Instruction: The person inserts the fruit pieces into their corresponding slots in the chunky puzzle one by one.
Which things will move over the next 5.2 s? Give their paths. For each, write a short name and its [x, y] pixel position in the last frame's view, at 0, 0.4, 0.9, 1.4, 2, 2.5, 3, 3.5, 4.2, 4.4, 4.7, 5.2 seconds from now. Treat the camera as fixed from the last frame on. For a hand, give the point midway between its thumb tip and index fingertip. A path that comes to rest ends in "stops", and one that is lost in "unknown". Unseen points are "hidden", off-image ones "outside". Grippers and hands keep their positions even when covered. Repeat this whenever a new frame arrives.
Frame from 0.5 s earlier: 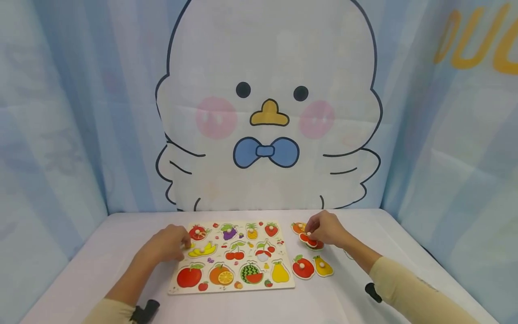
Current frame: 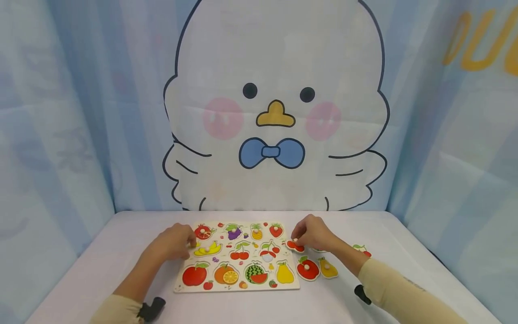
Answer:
red cherry puzzle piece: [295, 245] [282, 248] [268, 250] [249, 253] [240, 254] stops
right hand: [294, 239] [280, 242] [266, 244] [247, 247] [238, 249] [237, 249] [238, 250] [240, 247] [259, 244] [269, 244] [281, 243] [301, 245]

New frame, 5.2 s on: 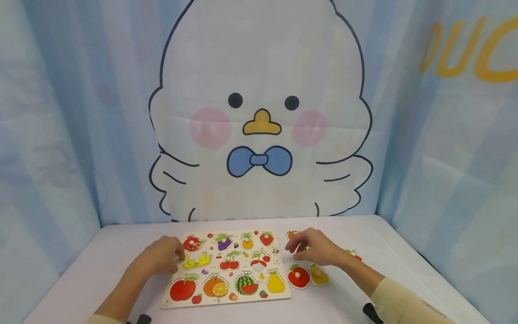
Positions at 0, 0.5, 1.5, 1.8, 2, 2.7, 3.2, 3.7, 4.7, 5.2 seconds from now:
red and white lychee puzzle piece: [353, 255] [353, 255] [353, 255] [349, 257] [349, 258] [346, 258] [339, 257] [328, 256] [302, 253] [290, 252]
right hand: [291, 251] [310, 253] [346, 253] [349, 253] [351, 253] [349, 253] [341, 252] [329, 250] [304, 248] [292, 247]

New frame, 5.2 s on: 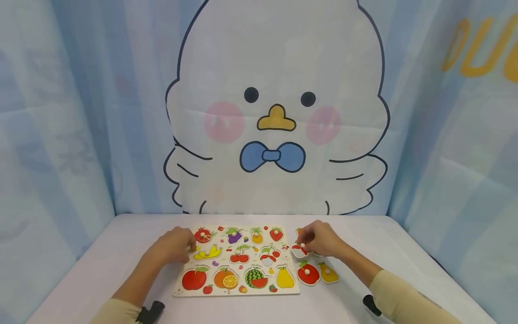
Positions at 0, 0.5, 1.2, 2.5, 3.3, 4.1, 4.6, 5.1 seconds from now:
red and white lychee puzzle piece: [300, 249] [287, 250] [275, 253] [267, 255] stops
right hand: [302, 244] [289, 245] [278, 247] [271, 252] [277, 248] [300, 268] [306, 270] [305, 269]

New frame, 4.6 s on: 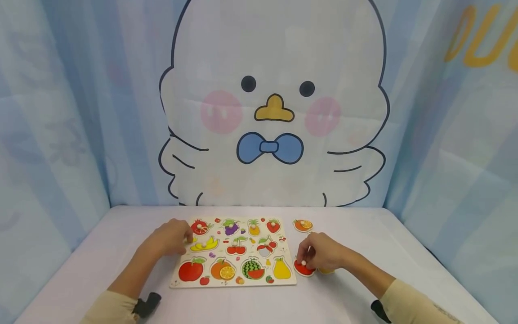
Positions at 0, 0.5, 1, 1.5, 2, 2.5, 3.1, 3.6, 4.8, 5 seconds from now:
red apple puzzle piece: [304, 266] [305, 265] [305, 266] [304, 264] [291, 262] [271, 263] [233, 268] [208, 267] [189, 270] [190, 270]
right hand: [302, 262] [302, 261] [302, 261] [301, 260] [290, 258] [270, 259] [234, 262] [208, 261] [188, 263] [189, 263]

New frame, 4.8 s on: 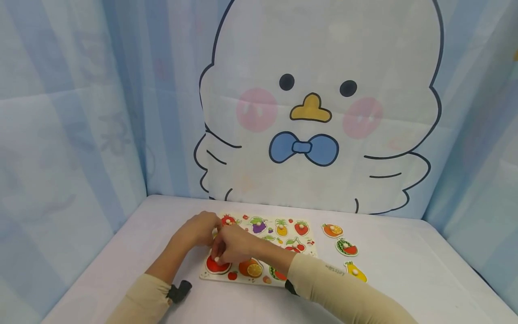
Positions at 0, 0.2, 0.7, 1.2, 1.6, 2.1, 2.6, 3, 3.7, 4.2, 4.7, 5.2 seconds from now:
right hand: [218, 257] [218, 257] [218, 260] [219, 261] [222, 256] [250, 239] [285, 228] [310, 221] [329, 227] stops

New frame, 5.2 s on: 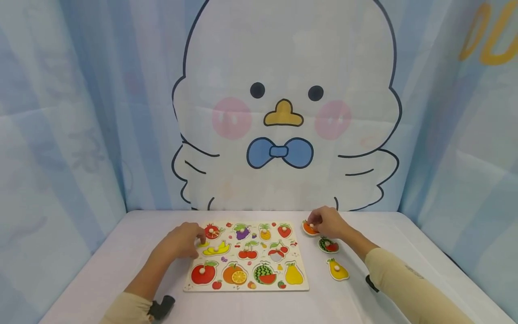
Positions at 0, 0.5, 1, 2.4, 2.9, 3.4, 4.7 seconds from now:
orange fruit puzzle piece: [311, 228] [299, 234] [290, 240] [242, 274] [235, 274] stops
right hand: [310, 225] [298, 230] [290, 236] [243, 269] [236, 271] [234, 271] [242, 265]

